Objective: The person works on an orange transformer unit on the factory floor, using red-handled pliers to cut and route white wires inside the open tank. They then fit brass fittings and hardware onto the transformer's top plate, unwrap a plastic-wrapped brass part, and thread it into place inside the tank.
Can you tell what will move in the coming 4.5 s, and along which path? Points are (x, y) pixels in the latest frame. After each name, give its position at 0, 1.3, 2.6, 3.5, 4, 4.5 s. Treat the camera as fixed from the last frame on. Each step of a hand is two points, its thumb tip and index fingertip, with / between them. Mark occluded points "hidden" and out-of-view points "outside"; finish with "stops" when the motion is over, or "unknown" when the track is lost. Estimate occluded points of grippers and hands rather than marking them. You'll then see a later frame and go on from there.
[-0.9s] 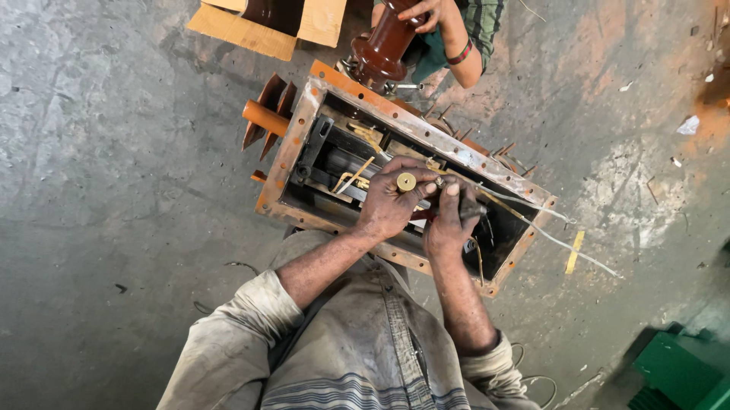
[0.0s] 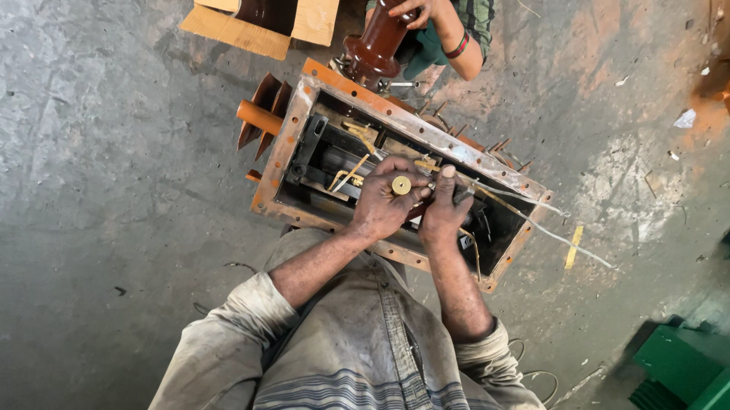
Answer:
brass terminal fitting: (401, 186) (396, 186) (370, 178) (357, 170) (344, 188) (335, 185)
red-handled pliers: (447, 202) (413, 226) (400, 206) (390, 197) (379, 200) (375, 196)
left hand: (426, 190)/(427, 183) (417, 193)/(419, 182) (393, 184)/(395, 169) (367, 188)/(368, 175) (349, 203)/(345, 186) (330, 196)/(327, 183)
right hand: (452, 169)/(436, 177) (448, 182)/(433, 181) (400, 184)/(400, 175) (395, 177)/(386, 171) (356, 188)/(357, 182) (348, 184)/(353, 182)

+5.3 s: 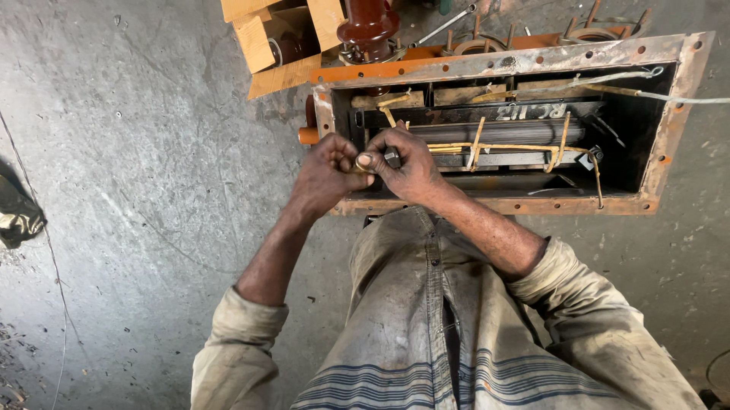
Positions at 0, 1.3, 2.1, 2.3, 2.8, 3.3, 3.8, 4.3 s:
brass terminal fitting: (360, 165) (377, 163) (375, 168) (381, 165) (383, 164) (382, 161) (377, 159) (386, 164)
red-handled pliers: (392, 157) (405, 150) (412, 151) (413, 153) (412, 155) (411, 154) (410, 147) (408, 159)
left hand: (368, 175)/(356, 161) (383, 177)/(387, 168) (395, 179)/(388, 161) (385, 172)/(386, 164) (385, 170)/(388, 170) (384, 166)/(386, 158) (391, 163)/(381, 161) (393, 165)/(395, 158)
right hand: (362, 160)/(374, 157) (374, 151)/(389, 146) (380, 155)/(393, 148) (382, 156)/(395, 149) (385, 154)/(392, 149) (384, 152)/(395, 147) (383, 147)/(391, 141) (388, 153)/(396, 149)

